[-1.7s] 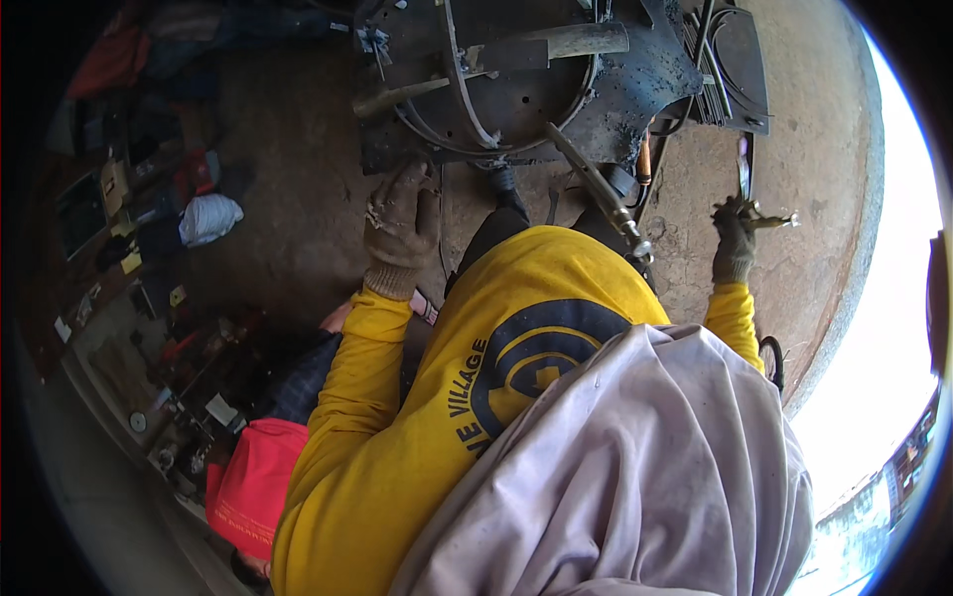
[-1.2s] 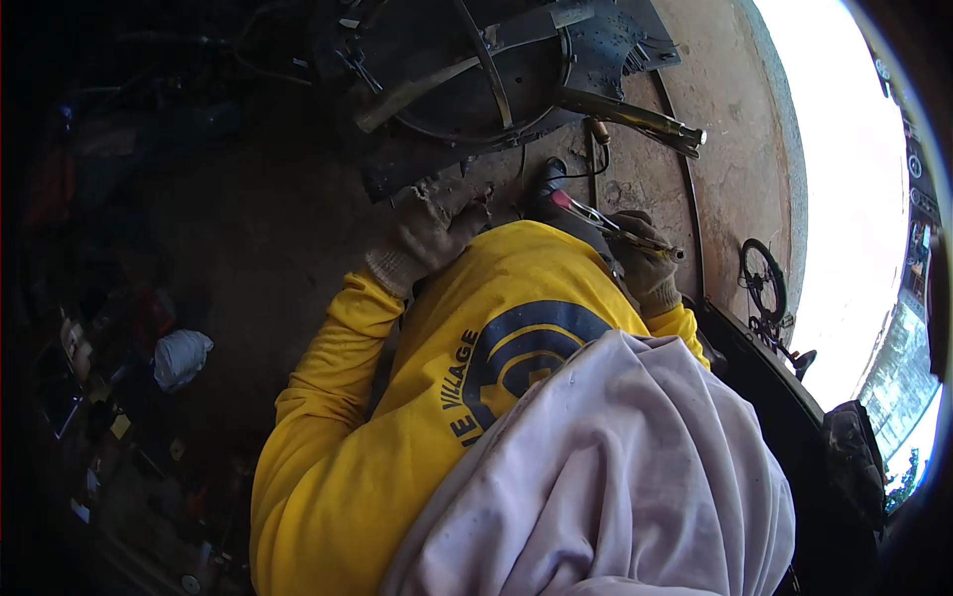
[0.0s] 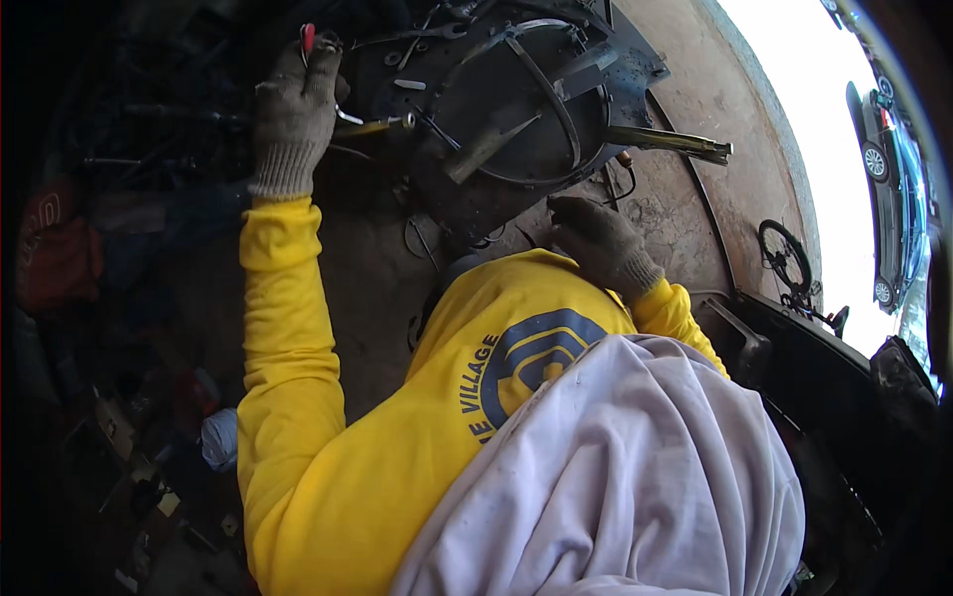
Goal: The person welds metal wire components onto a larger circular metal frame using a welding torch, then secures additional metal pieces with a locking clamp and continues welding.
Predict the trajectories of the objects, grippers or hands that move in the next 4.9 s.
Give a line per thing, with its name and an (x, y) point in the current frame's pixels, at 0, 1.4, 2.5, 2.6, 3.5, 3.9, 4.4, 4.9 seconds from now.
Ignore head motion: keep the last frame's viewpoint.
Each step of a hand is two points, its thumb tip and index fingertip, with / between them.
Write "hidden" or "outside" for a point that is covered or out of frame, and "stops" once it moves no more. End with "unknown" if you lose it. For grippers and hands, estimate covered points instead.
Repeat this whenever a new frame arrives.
silver locking pliers with red-tipped lever: (316, 77) (401, 68) stops
left hand: (338, 49)/(333, 53) (445, 182)/(431, 161) (464, 151)/(414, 114) (464, 150)/(412, 114) (461, 158)/(413, 118) (462, 160)/(413, 121) (460, 152)/(409, 114) (459, 150)/(408, 117)
right hand: (559, 233)/(556, 206) (490, 194)/(492, 154) (506, 193)/(506, 180) (504, 192)/(504, 179) (520, 195)/(501, 180) (512, 192)/(510, 187) (508, 185)/(517, 183) (521, 192)/(522, 188)

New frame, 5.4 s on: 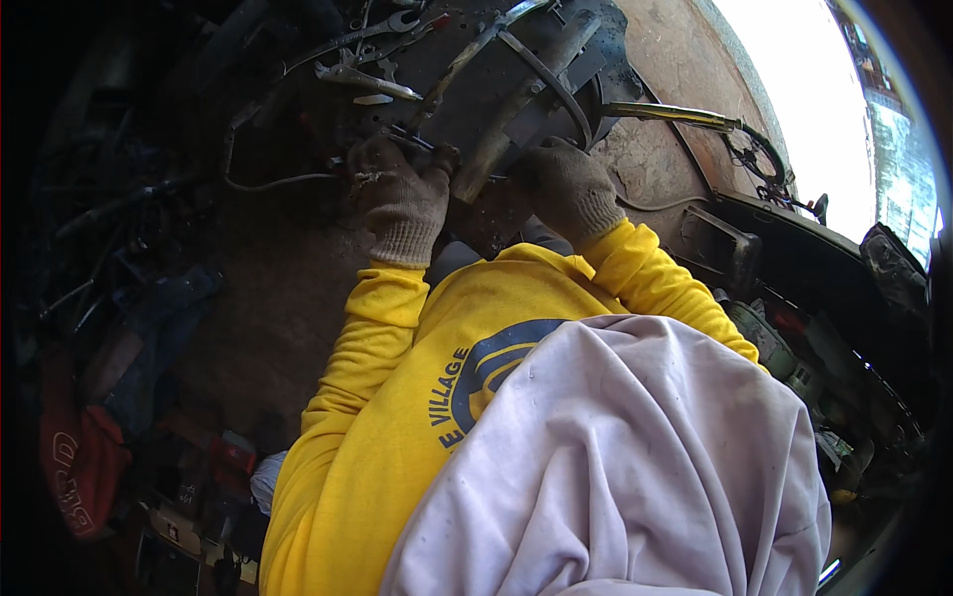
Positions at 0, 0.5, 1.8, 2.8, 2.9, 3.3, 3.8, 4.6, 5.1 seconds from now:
silver locking pliers with red-tipped lever: (365, 80) (365, 80) (529, 155) (641, 212) (650, 208) (643, 225) (608, 229) (579, 240) (572, 242)
left hand: (455, 150)/(387, 130) (423, 153)/(374, 125) (465, 200)/(500, 173) (630, 197)/(609, 172) (644, 194)/(622, 167) (625, 162)/(608, 177) (557, 203)/(538, 171) (442, 143)/(397, 92) (433, 142)/(458, 120)
right hand: (523, 179)/(520, 170) (508, 173)/(528, 154) (656, 217)/(595, 213) (673, 241)/(651, 209) (668, 244)/(632, 229) (642, 285)/(602, 266) (614, 283)/(602, 275) (572, 289)/(553, 258) (558, 291)/(545, 260)

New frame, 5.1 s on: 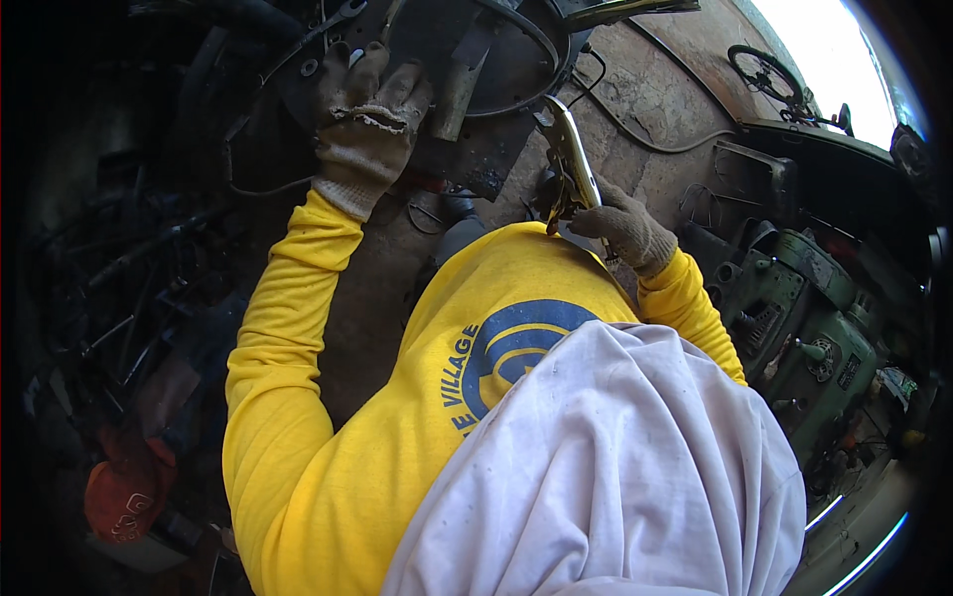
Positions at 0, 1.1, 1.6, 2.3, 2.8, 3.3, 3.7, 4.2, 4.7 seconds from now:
silver locking pliers with red-tipped lever: (572, 164) (569, 162) (566, 168) (573, 174) (597, 170) (610, 162) (603, 163) (594, 165) (611, 155)
left hand: (409, 104)/(423, 75) (429, 130)/(403, 107) (468, 123)/(438, 83) (458, 121)/(431, 87) (521, 140)/(529, 122) (412, 138)/(392, 122) (399, 118)/(346, 92) (411, 112)/(350, 90) (384, 118)/(325, 107)
right hand: (570, 218)/(553, 193) (570, 213)/(559, 191) (567, 220)/(557, 194) (573, 227)/(562, 201) (607, 217)/(586, 187) (621, 203)/(598, 187) (611, 208)/(593, 192) (603, 209)/(587, 187) (619, 209)/(596, 179)

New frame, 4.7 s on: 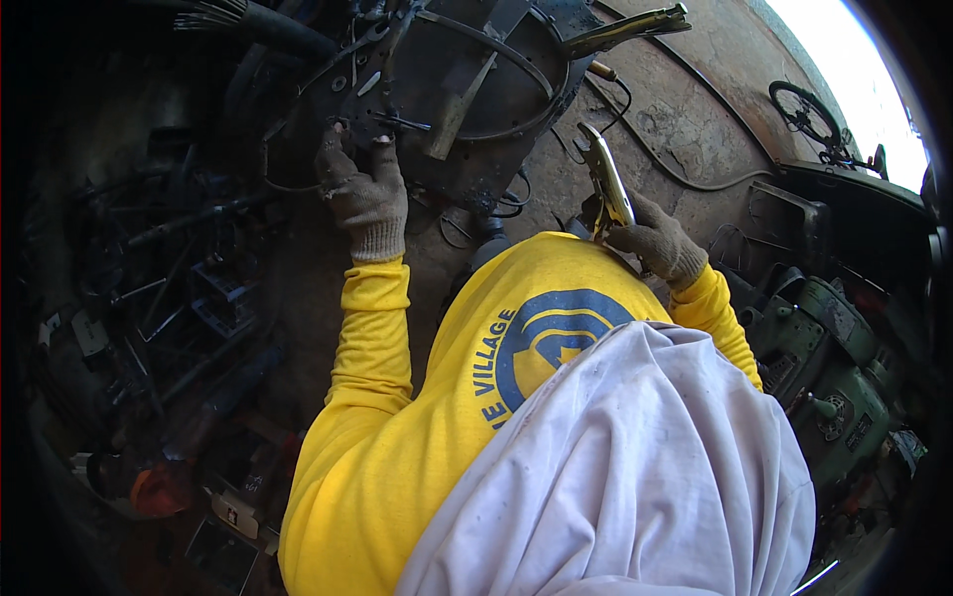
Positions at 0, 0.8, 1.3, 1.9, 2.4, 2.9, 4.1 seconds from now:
silver locking pliers with red-tipped lever: (606, 182) (582, 173) (576, 174) (578, 166) (578, 162) (582, 158) (543, 176)
left hand: (394, 135)/(344, 122) (532, 216)/(534, 191) (567, 202)/(575, 168) (577, 199)/(580, 149) (583, 188)/(583, 153) (562, 156)/(579, 152) (528, 132)/(549, 148)
right hand: (608, 235)/(591, 206) (592, 241)/(577, 215) (580, 227)/(563, 207) (585, 232)/(560, 199) (587, 225)/(565, 200) (602, 194)/(575, 146) outside

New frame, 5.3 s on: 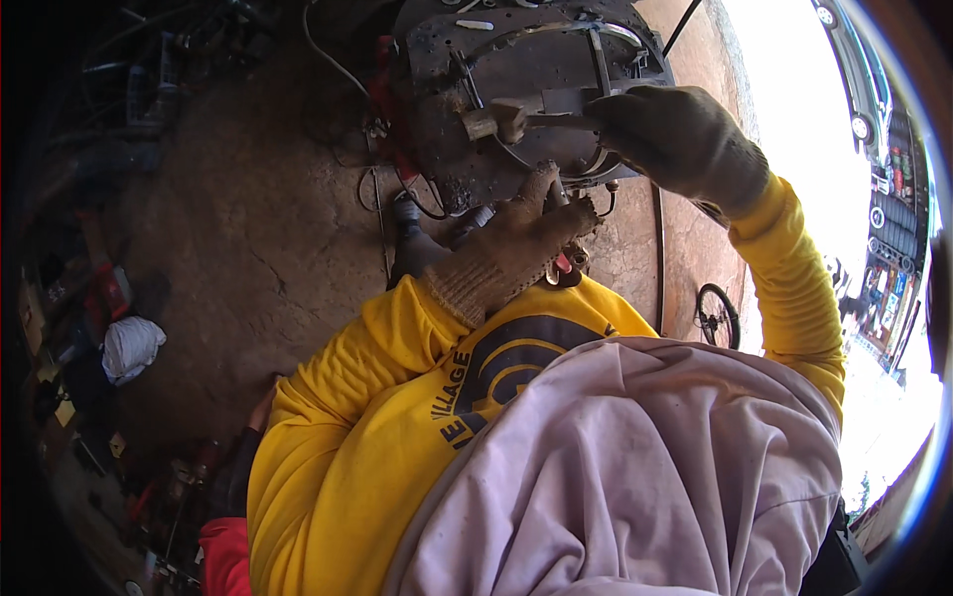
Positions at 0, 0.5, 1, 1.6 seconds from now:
metal-headed hammer: (558, 121) (511, 156) (515, 130) (471, 165)
left hand: (581, 237)/(580, 200) (589, 210)/(582, 179) (593, 207)/(587, 194) (599, 209)/(591, 181)
right hand: (612, 133)/(598, 109) (570, 149)/(548, 132) (567, 131)/(548, 113) (550, 148)/(503, 130)

